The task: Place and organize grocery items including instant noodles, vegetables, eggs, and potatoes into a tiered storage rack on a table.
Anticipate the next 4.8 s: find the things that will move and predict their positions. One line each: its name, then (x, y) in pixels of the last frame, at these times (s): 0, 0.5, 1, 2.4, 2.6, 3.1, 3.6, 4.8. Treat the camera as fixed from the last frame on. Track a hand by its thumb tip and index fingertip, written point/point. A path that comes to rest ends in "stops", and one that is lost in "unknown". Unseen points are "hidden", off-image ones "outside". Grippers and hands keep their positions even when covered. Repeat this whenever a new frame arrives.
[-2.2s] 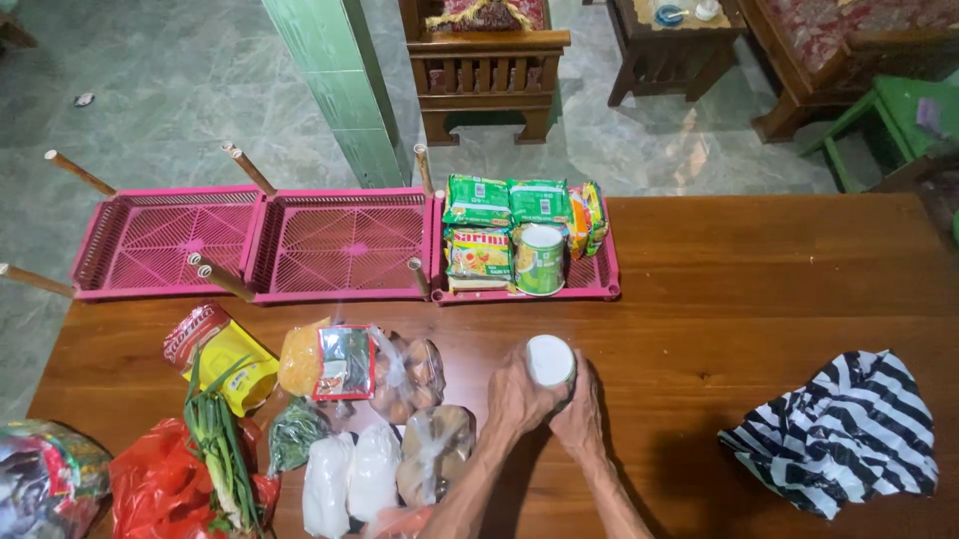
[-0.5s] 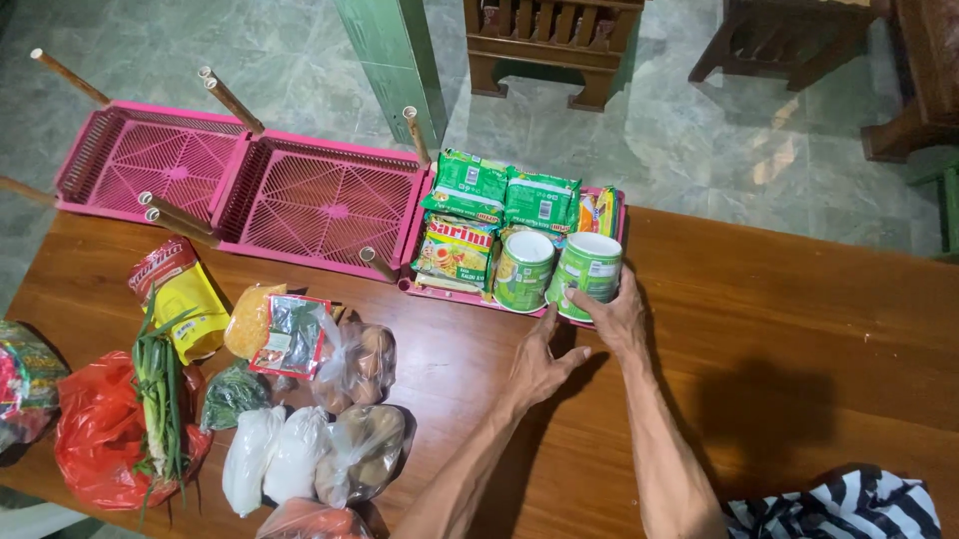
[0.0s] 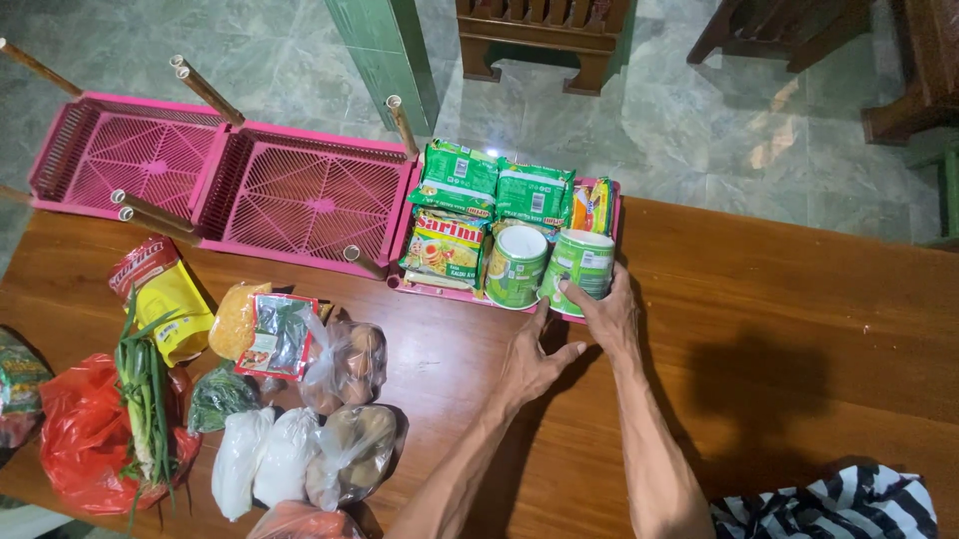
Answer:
green instant noodle cup: (578, 271) (583, 275) (573, 296) (550, 263) (552, 264) (565, 270) stops
left hand: (581, 347)/(538, 296) (567, 324)/(552, 304) (561, 278)/(564, 285) (527, 284)/(568, 301) (532, 289)/(564, 307) (524, 312)/(541, 322) (487, 416)/(500, 419) outside/(379, 531)
right hand: (564, 286)/(601, 262) (567, 293)/(609, 258) (583, 333)/(575, 260) (550, 266)/(547, 248) (551, 267)/(548, 249) (579, 283)/(590, 257) (576, 389)/(578, 374) (493, 499)/(494, 483)

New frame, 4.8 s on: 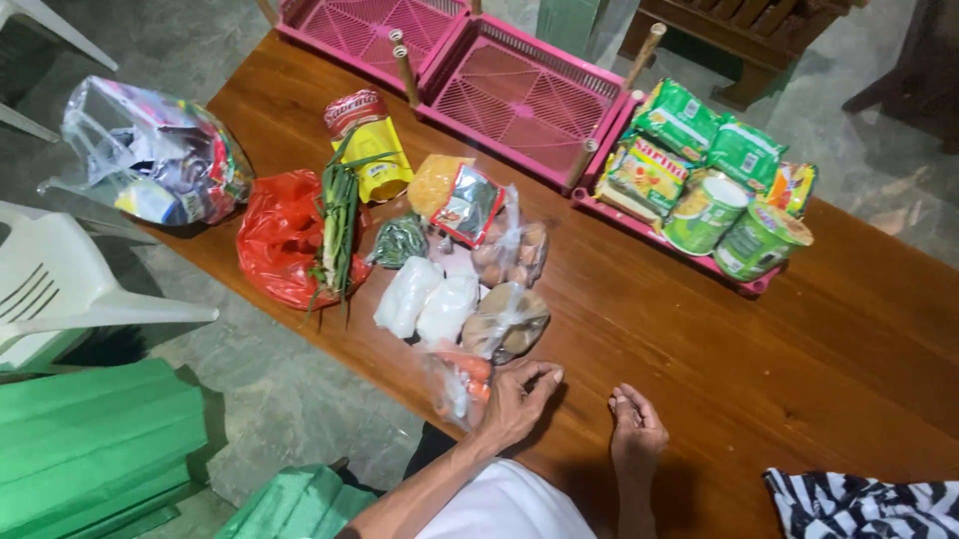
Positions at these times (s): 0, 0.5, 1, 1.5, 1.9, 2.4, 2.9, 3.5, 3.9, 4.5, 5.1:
clear bag of carrots: (460, 385) (460, 385) (460, 385) (460, 385) (460, 385) (460, 385) (460, 385) (460, 385) (460, 385) (460, 385) (452, 348)
left hand: (556, 375)/(556, 371) (447, 326)/(453, 321) (426, 316)/(434, 312) (425, 328)/(432, 326) (417, 339)/(427, 334) (379, 310)/(391, 307) (350, 276)/(361, 274) (376, 278)/(386, 270) (394, 286)/(404, 278) (415, 295)/(425, 288) (402, 320)/(443, 290)
right hand: (622, 397)/(622, 387) (569, 382)/(571, 372) (549, 387)/(553, 377) (552, 379)/(553, 369) (557, 381)/(559, 370) (534, 370)/(540, 361) (480, 343)/(490, 335) (474, 342)/(483, 334) (500, 344)/(506, 337) (496, 340)/(504, 333) (474, 347)/(500, 332)

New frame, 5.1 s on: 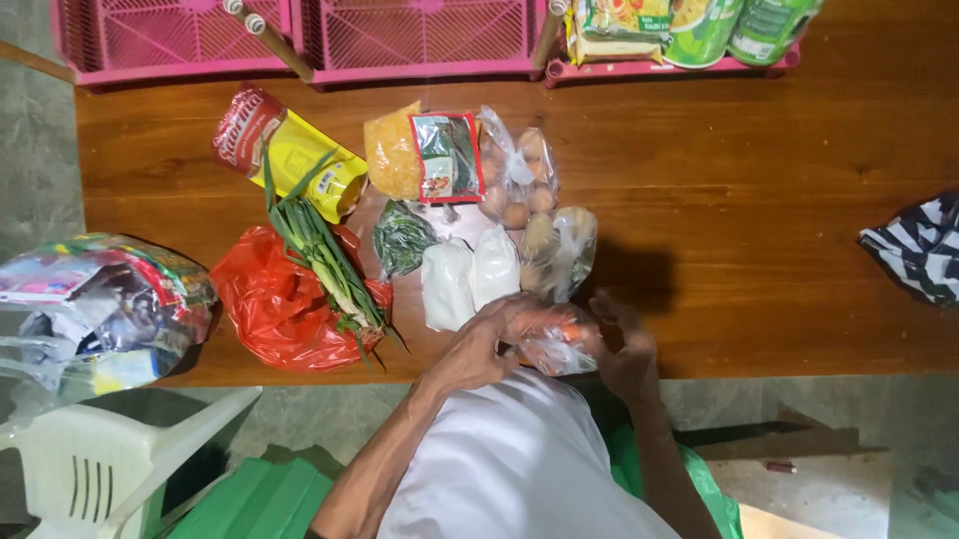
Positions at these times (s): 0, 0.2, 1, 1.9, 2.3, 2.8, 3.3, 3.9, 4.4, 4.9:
clear bag of carrots: (554, 337) (559, 345) (557, 350) (579, 346) (568, 309) (533, 288) (543, 283) (534, 211) (501, 82) outside
left hand: (510, 355)/(532, 300) (530, 365)/(545, 308) (535, 357)/(554, 342) (512, 333)/(519, 281) (514, 316)/(528, 319) (482, 293)/(511, 289) (486, 287)/(519, 271) (456, 216)/(484, 216) (410, 94)/(433, 71) outside
right hand: (587, 330)/(603, 300) (562, 374)/(584, 322) (565, 362)/(563, 342) (587, 341)/(584, 344) (579, 309)/(568, 303) (515, 313)/(542, 283) (526, 298)/(538, 276) (535, 208)/(533, 217) (509, 64)/(507, 112) outside

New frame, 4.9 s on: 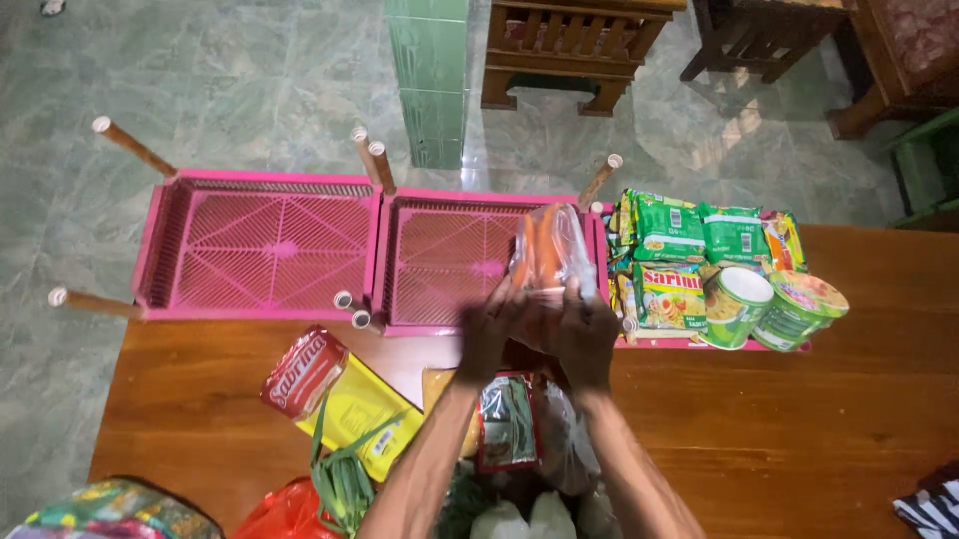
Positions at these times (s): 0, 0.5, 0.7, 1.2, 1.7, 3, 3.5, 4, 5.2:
clear bag of carrots: (550, 266) (549, 228) (550, 229) (558, 233) stops
left hand: (522, 299)/(515, 276) (518, 246)/(527, 243) (523, 244)/(528, 238) (533, 240)/(535, 232) (535, 262)/(527, 241) (528, 265)/(526, 248) (527, 271)/(520, 250) (500, 349)/(492, 326) outside
right hand: (573, 281)/(564, 306) (559, 234)/(567, 221) (557, 230)/(568, 221) (563, 239)/(576, 227) (553, 245)/(581, 229) (534, 288)/(575, 254) (541, 309)/(580, 281) (591, 389)/(608, 361) outside/(717, 538)

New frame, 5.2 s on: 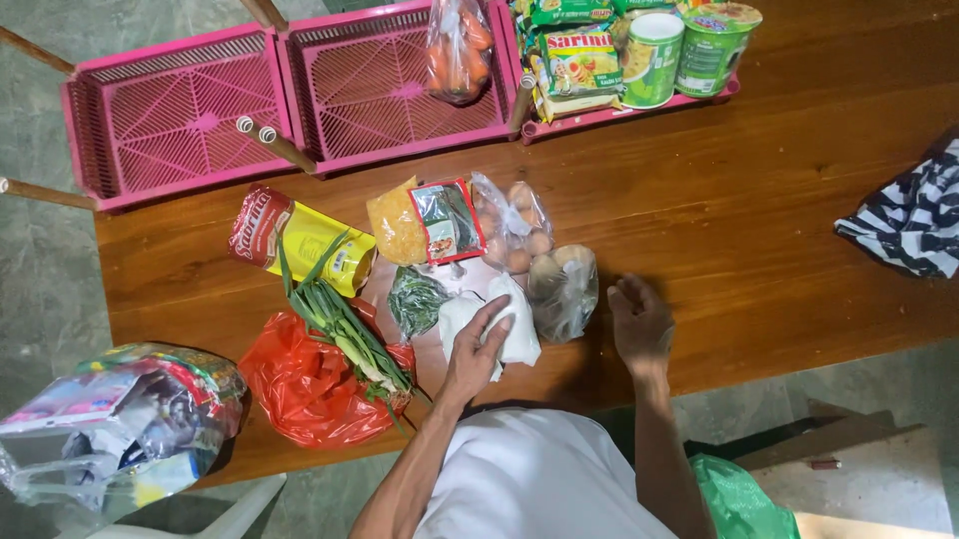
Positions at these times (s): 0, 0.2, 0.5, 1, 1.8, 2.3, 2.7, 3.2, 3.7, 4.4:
clear bag of potatoes: (562, 292) (562, 292) (562, 292) (568, 297) (566, 290) (572, 297) (586, 306) (581, 311) (535, 316) (484, 292)
left hand: (508, 323)/(507, 300) (526, 329)/(525, 303) (540, 342)/(535, 310) (549, 345)/(544, 313) (547, 336)/(542, 312) (548, 336)/(547, 309) (544, 335)/(551, 315) (531, 315)/(563, 318) (479, 309)/(523, 285) (413, 312)/(460, 264)
right hand: (614, 289)/(625, 276) (610, 296)/(626, 279) (591, 313)/(615, 288) (556, 315)/(595, 284) (576, 302)/(579, 295) (587, 298)/(585, 296) (607, 298)/(600, 295) (601, 312)/(588, 294) (542, 322)/(536, 310) (486, 298)/(521, 266)

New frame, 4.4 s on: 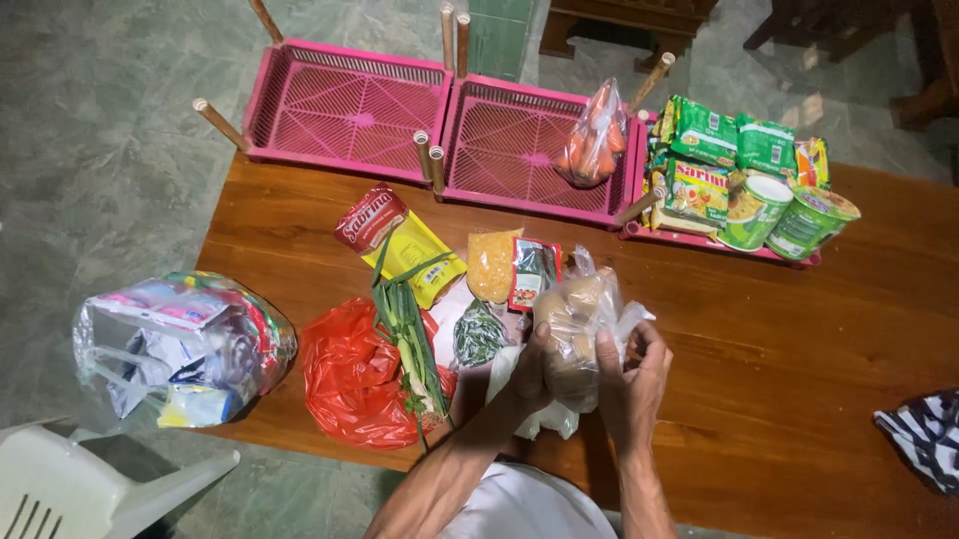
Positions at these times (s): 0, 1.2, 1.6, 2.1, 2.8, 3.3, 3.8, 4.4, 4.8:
clear bag of potatoes: (578, 335) (545, 183) (532, 139) (534, 122) stops
left hand: (540, 325)/(582, 302) (497, 161)/(547, 164) (491, 112)/(536, 120) (497, 99)/(535, 113) (518, 133)/(516, 126) (525, 141)/(520, 131) (527, 140)/(515, 124) (526, 143)/(510, 117) (525, 149)/(518, 120)
right hand: (604, 338)/(639, 323) (575, 175)/(559, 192) (560, 126)/(550, 137) (559, 110)/(556, 126) (557, 113)/(549, 134) (550, 114)/(544, 129) (542, 134)/(560, 129) (547, 144)/(554, 130) (563, 161)/(569, 151)

